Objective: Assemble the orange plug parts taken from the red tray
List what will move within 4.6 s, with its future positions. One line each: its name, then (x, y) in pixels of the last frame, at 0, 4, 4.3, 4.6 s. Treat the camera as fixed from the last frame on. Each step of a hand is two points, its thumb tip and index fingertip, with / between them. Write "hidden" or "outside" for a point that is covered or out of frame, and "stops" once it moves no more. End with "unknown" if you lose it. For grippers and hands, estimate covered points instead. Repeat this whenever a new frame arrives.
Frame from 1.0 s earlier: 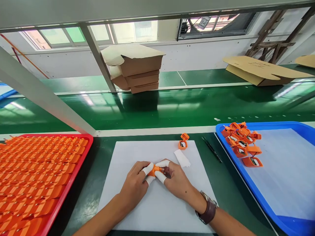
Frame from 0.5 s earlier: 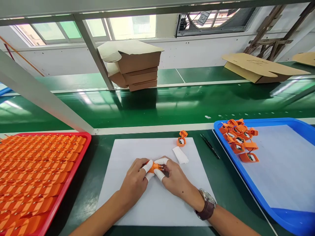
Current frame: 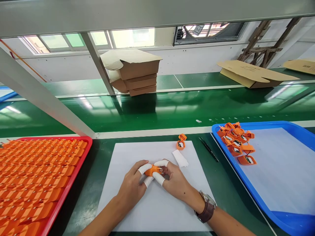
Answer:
left hand: (149, 175)/(153, 166) outside (116, 151)/(118, 141) (176, 151)/(174, 139)

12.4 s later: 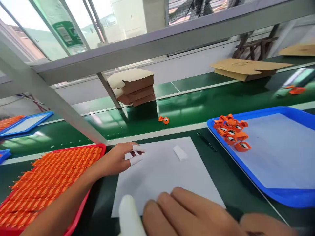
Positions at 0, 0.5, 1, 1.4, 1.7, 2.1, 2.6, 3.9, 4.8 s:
orange plug adapter: (164, 120) (161, 121) (159, 138) (155, 156) (154, 156) (152, 159) (154, 163) (151, 162) (155, 160)
left hand: (142, 159)/(147, 153) (164, 124)/(163, 120) (160, 142)/(161, 132) (146, 159)/(148, 151) (152, 165)/(156, 157) (150, 162)/(152, 156) (150, 168)/(156, 160) (149, 163)/(152, 159) (150, 166)/(154, 157)

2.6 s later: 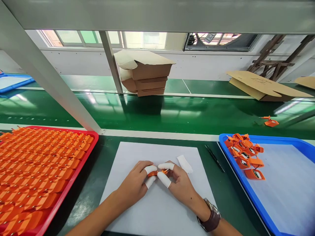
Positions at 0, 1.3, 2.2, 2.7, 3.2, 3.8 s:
left hand: (150, 177)/(159, 170) (150, 170)/(154, 166) (149, 174)/(158, 165) (146, 175)/(152, 179) (148, 174)/(155, 176) (153, 176)/(158, 165)

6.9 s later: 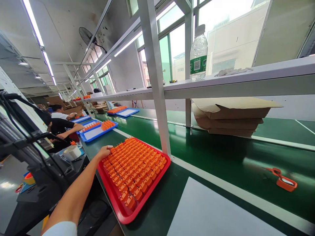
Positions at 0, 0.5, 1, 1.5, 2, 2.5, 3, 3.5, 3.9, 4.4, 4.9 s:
orange plug adapter: (284, 182) (284, 182) (284, 182) (285, 179) outside outside outside outside outside outside outside

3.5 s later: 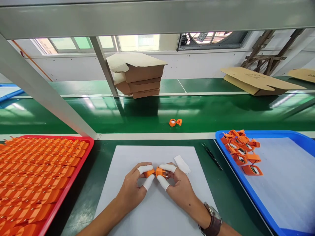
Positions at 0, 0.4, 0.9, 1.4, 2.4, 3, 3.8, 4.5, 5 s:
orange plug adapter: (155, 173) (157, 173) (155, 176) (156, 175) (147, 171) (147, 171) (146, 171) (148, 176) (152, 180)
orange plug adapter: (175, 123) (175, 123) (175, 123) (175, 123) (175, 123) (147, 126) (153, 153) stops
left hand: (150, 177)/(154, 169) (151, 180)/(156, 167) (150, 178)/(154, 172) (153, 178)/(155, 172) (138, 173)/(144, 161) (145, 131)/(142, 125) (146, 181)/(148, 170) (150, 181)/(151, 172) (149, 181)/(154, 173)
right hand: (159, 177)/(158, 169) (162, 176)/(159, 168) (160, 179)/(157, 174) (156, 179)/(158, 174) (164, 174)/(162, 181) (165, 175)/(160, 180) (160, 182)/(152, 177) (161, 182)/(155, 182) (160, 183)/(153, 179)

